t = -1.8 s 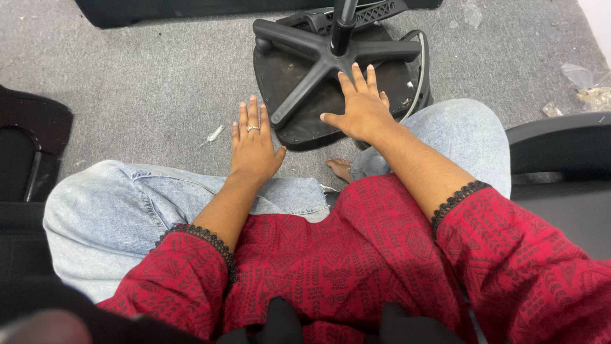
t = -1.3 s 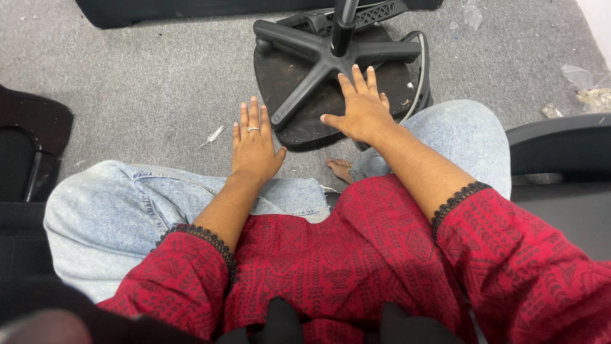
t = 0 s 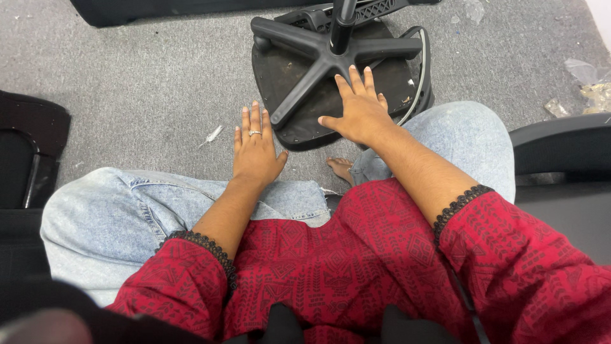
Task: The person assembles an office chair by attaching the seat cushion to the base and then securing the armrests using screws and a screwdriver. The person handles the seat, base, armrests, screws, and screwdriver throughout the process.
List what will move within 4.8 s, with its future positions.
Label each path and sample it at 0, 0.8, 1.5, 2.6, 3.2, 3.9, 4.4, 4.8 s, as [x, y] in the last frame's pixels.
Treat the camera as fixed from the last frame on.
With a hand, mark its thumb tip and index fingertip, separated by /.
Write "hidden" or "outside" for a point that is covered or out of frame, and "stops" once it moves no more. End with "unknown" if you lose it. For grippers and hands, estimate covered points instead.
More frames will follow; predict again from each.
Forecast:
black five-leg chair base with metal mounting plate: [338, 50] [338, 50] [348, 21] [316, 49] [303, 50] [260, 47] [167, 101] [146, 98]
left hand: [285, 154]/[262, 111] [306, 118]/[271, 89] outside/[333, 6] [310, 85]/[317, 84] outside outside [92, 54]/[58, 40] [74, 65]/[46, 66]
right hand: [322, 124]/[339, 75] [348, 53]/[379, 45] [392, 7]/[392, 16] [364, 33]/[360, 17] [337, 33]/[333, 25] [274, 35]/[267, 4] [190, 94]/[178, 90] [171, 94]/[160, 73]

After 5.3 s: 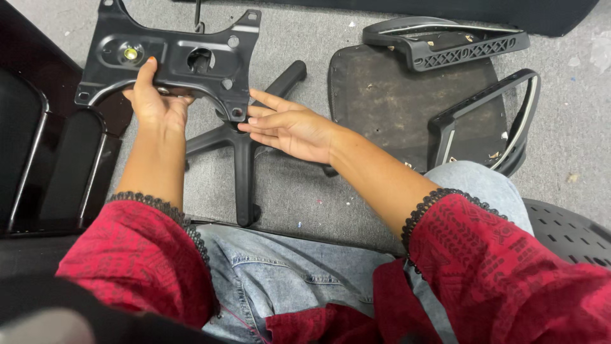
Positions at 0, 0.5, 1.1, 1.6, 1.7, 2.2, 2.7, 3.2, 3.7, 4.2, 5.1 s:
black five-leg chair base with metal mounting plate: [212, 96] [219, 88] [221, 91] [219, 113] stops
black seat cushion: [412, 105] [412, 105] [412, 105] [412, 105] [412, 105] [412, 105] [412, 105] [429, 135] [436, 127] [446, 123] [458, 214]
black loop armrest with silver trim: [487, 122] [487, 122] [487, 122] [487, 122] [487, 122] [487, 122] [487, 122] [487, 122] [495, 177] [486, 160] [523, 128]
left hand: [153, 62]/[138, 70] [159, 47]/[144, 61] [156, 56]/[143, 76] [220, 105]/[231, 110] [264, 114]/[275, 122] [350, 173]/[336, 174] [358, 172]/[333, 177] [355, 165]/[341, 174] [366, 160]/[365, 169] [354, 156]/[360, 160] [345, 153]/[344, 154]
right hand: [256, 121]/[254, 92] [260, 121]/[260, 94] [284, 120]/[287, 96] [369, 140]/[375, 139] [385, 156]/[389, 159] [399, 193]/[400, 198] [404, 174]/[399, 190] [407, 172]/[401, 183] [439, 156]/[487, 149] [468, 141]/[487, 145] [519, 131]/[542, 133]

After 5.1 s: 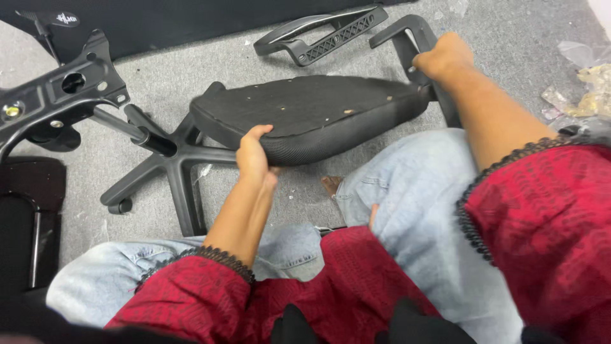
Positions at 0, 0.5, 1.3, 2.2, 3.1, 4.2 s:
black seat cushion: [310, 113] [279, 128] [224, 128] [87, 136] outside [48, 151]
black loop armrest with silver trim: [425, 62] [385, 109] [338, 152] stops
left hand: [266, 126]/[270, 129] [228, 130]/[232, 137] [149, 108]/[150, 105] outside outside unknown
right hand: [417, 64]/[436, 60] [391, 117]/[405, 110] [305, 155]/[327, 162] [321, 86]/[319, 93] [199, 9]/[221, 18] [219, 21]/[213, 39]

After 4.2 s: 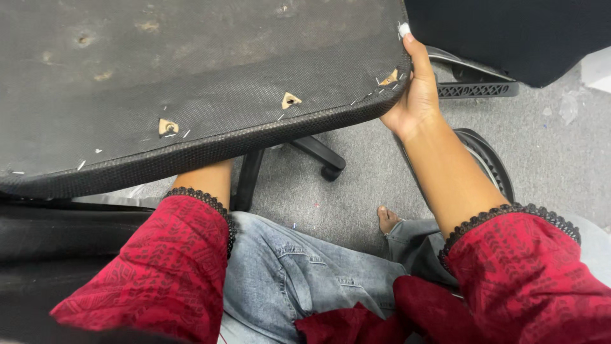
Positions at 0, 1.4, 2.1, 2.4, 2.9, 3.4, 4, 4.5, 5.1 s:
black five-leg chair base with metal mounting plate: [277, 153] [277, 153] hidden hidden hidden [347, 180] stops
black seat cushion: [191, 67] [238, 102] [282, 102] [301, 98] [305, 91] [304, 90] [291, 70] [277, 62] [299, 71]
right hand: [409, 34]/[375, 42] [436, 60]/[404, 60] [533, 90]/[498, 87] [525, 86]/[493, 87] [505, 97]/[475, 104] [511, 101]/[489, 101] [472, 80]/[464, 80] [467, 74]/[459, 74] [483, 84]/[474, 85]

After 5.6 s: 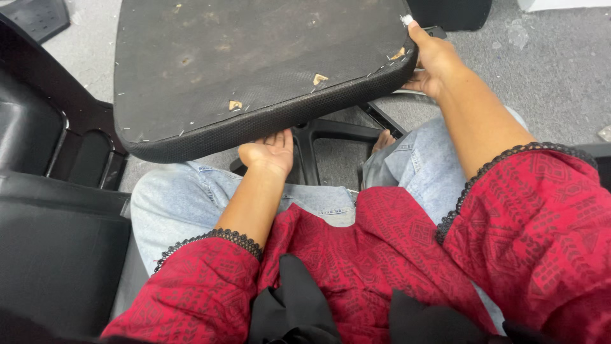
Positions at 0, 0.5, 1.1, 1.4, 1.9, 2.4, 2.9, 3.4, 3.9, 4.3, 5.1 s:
black seat cushion: [256, 57] [269, 65] stops
black loop armrest with silver trim: [391, 107] [391, 107] [416, 85] [417, 88] [426, 80] [471, 48] [571, 7] outside outside [469, 66] [374, 79]
left hand: [249, 134]/[267, 121] [344, 119]/[351, 118] [359, 131]/[366, 132] [356, 134]/[363, 135] [364, 123]/[371, 125] [398, 115]/[407, 117] [447, 76]/[450, 79] outside outside/[425, 5] [388, 38]/[371, 43] [309, 48]/[303, 56]
right hand: [414, 24]/[404, 46] [443, 93]/[445, 98] [427, 146]/[427, 134] [423, 145]/[418, 130] [426, 129]/[430, 116] [432, 83]/[450, 85] outside/[499, 3] outside [452, 30]/[459, 33] [455, 51]/[480, 45] [426, 48]/[466, 4]

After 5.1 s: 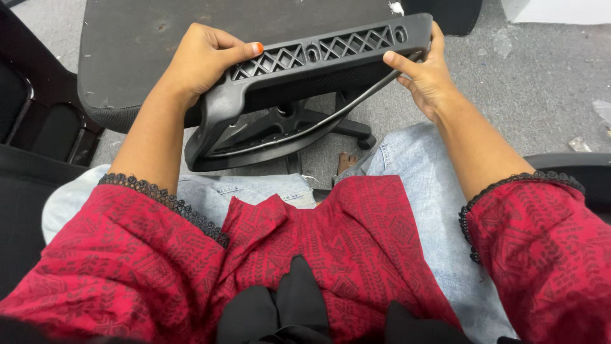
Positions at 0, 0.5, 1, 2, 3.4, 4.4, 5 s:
black seat cushion: [224, 38] [224, 38] [235, 45] [238, 46] [381, 22] stops
black loop armrest with silver trim: [305, 88] [302, 94] [304, 90] [309, 90] [314, 76] stops
left hand: [257, 50]/[253, 57] [203, 36]/[195, 31] [132, 66]/[93, 79] [141, 80]/[96, 91] [449, 82]/[447, 42] outside outside
right hand: [386, 60]/[431, 18] [377, 61]/[415, 27] [379, 53]/[415, 18] [384, 45]/[417, 2] [447, 115]/[491, 73] outside outside

